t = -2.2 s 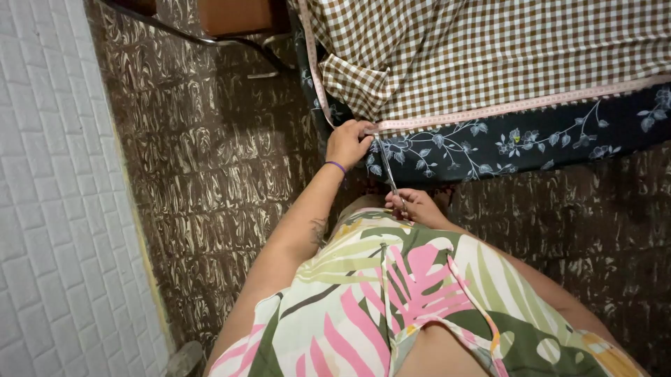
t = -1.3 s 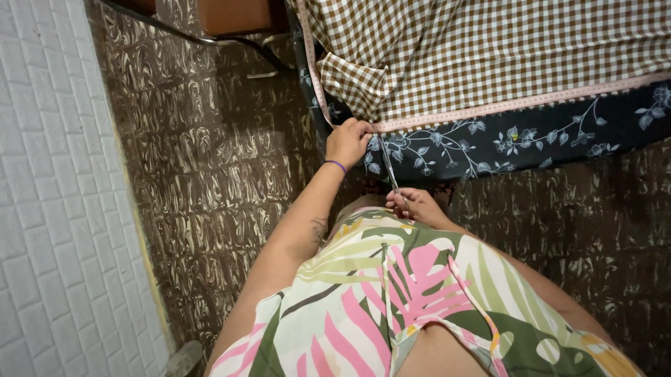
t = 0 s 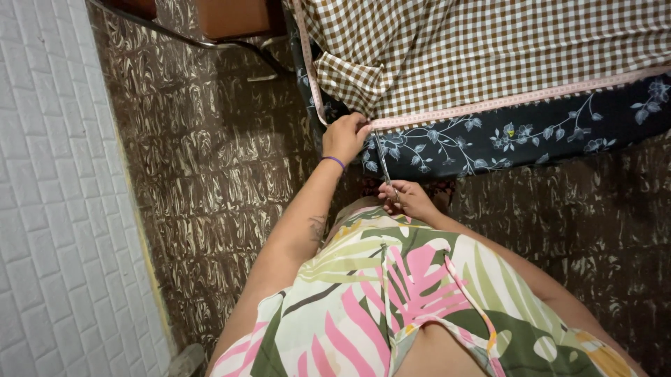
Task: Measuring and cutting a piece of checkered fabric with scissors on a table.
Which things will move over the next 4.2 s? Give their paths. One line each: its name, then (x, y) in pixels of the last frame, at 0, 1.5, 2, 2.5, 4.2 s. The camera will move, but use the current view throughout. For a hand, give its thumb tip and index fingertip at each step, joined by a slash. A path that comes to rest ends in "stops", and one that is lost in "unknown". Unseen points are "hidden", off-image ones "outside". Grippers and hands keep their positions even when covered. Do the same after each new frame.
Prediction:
left hand: (370, 127)/(364, 121) (361, 120)/(355, 123) (361, 121)/(355, 123) (361, 119)/(354, 121) (416, 146)/(415, 149)
right hand: (385, 185)/(380, 188) (380, 187)/(376, 191) (378, 185)/(375, 189) (381, 194)/(381, 197) outside

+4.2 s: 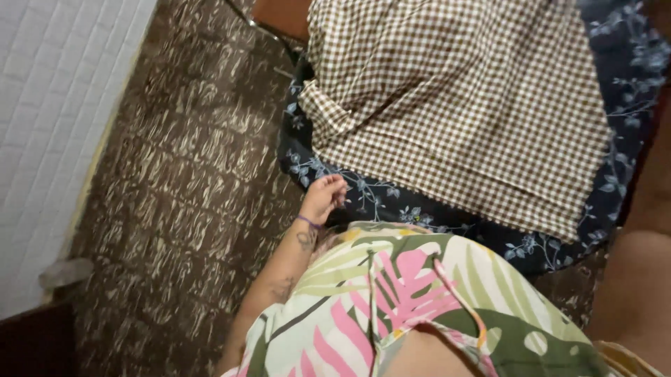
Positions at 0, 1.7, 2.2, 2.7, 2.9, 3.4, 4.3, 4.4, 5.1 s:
brown and white checkered fabric: (461, 99) (497, 120) (498, 98) (486, 88) (488, 91) (488, 102) (489, 101) (488, 106) (478, 111)
metal scissors: hidden hidden (506, 148) (562, 105) (564, 106) (578, 134) (533, 134) (484, 153) (595, 131)
left hand: (343, 180)/(342, 182) (407, 116)/(412, 85) (438, 153)/(446, 142) (443, 162)/(452, 160) (453, 174)/(457, 173) (460, 174)/(461, 174) (442, 155)/(441, 153) (443, 149)/(440, 145) (386, 175)/(403, 162)

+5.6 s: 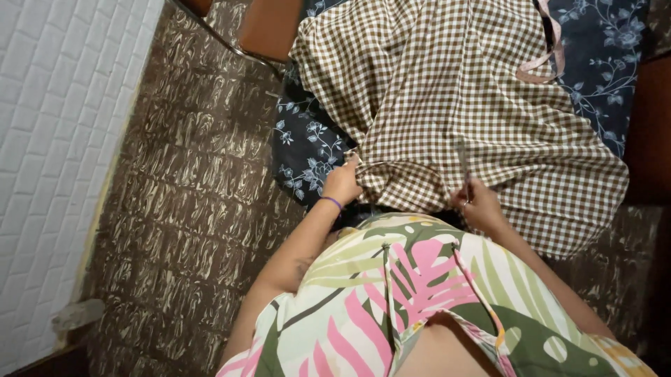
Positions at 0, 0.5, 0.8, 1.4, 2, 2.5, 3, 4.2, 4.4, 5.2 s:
brown and white checkered fabric: (456, 115) (465, 110) (464, 102) (462, 106) (446, 62) (428, 59) (410, 52) (461, 63) (488, 68) (463, 85)
metal scissors: (464, 173) (493, 179) (581, 148) (592, 153) (491, 81) outside outside hidden hidden hidden
left hand: (357, 187)/(354, 160) (346, 106)/(348, 102) (368, 130)/(361, 112) (301, 89)/(315, 91) (322, 38)/(314, 17) (333, 121)/(325, 107) (332, 119)/(329, 111) (232, 59)/(255, 39) (237, 49)/(256, 33) (354, 92)/(365, 97)
right hand: (450, 201)/(460, 195) (465, 192)/(476, 190) (519, 168)/(542, 169) (531, 180)/(555, 177) (454, 98)/(473, 93) outside outside outside unknown

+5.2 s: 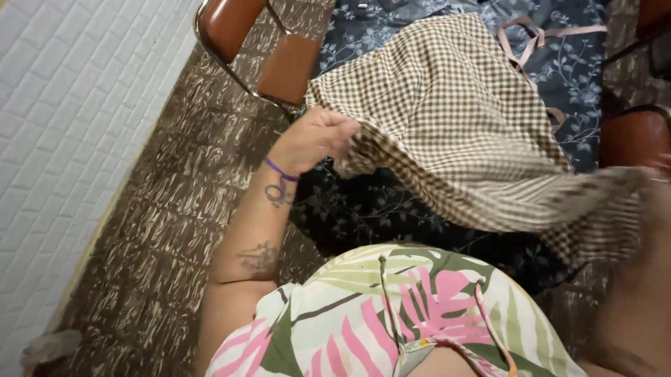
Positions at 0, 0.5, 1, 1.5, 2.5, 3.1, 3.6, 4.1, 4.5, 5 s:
brown and white checkered fabric: (451, 126) (468, 111) (458, 108) (457, 116) (438, 117) (405, 84) (436, 114) (448, 127) (440, 139) (445, 159)
metal scissors: hidden (459, 118) (505, 107) (459, 124) (418, 42) outside (476, 148) (534, 226) (548, 226) hidden
left hand: (364, 127)/(372, 133) (417, 145)/(423, 145) (433, 173)/(432, 165) (417, 154)/(415, 153) (355, 160)/(353, 163) (347, 157)/(348, 160) (352, 161)/(350, 162) (290, 143)/(293, 133) (253, 172)/(259, 163) (249, 181)/(245, 162)

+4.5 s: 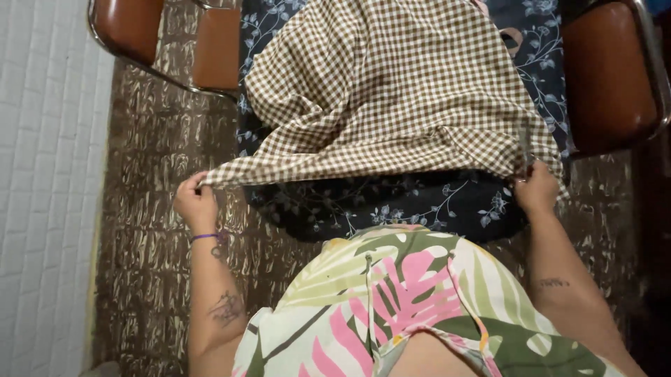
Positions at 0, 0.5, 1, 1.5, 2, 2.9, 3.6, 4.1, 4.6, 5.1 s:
brown and white checkered fabric: (393, 94) (403, 117) (360, 103) (363, 13) (431, 68) (417, 104) (394, 107) stops
metal scissors: (525, 155) hidden hidden hidden hidden (548, 161) (391, 215) (386, 198) stops
left hand: (205, 185)/(208, 174) (195, 203)/(183, 185) (105, 165)/(107, 163) outside (237, 106)/(240, 90) (362, 203)/(372, 187) (366, 203)/(370, 179) stops
right hand: (521, 177)/(530, 170) outside/(669, 172) (526, 274)/(521, 277) outside outside (522, 166)/(517, 168) (379, 233)/(379, 234) (371, 206)/(372, 210) stops

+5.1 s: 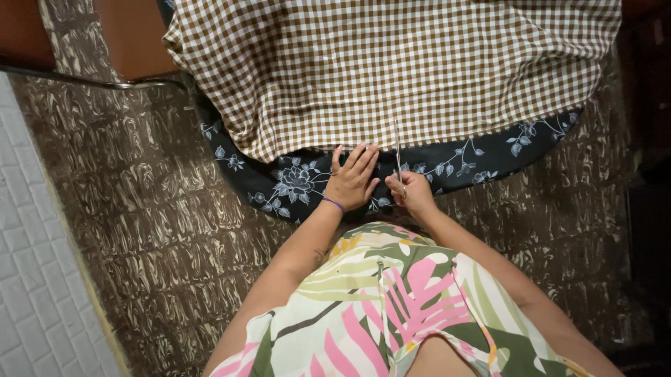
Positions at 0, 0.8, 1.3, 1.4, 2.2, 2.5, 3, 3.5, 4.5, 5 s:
metal scissors: (398, 162) (399, 163) (399, 149) (399, 145) (397, 147) (399, 146) (398, 127) (398, 128) (399, 109) (398, 108)
right hand: (385, 178)/(389, 184) (384, 180)/(389, 184) (386, 159)/(389, 169) (386, 155)/(391, 170) (382, 161)/(388, 169) (388, 160)/(390, 167) (388, 137)/(390, 147) (387, 139)/(392, 151) (389, 118)/(395, 137) (387, 120)/(393, 133)

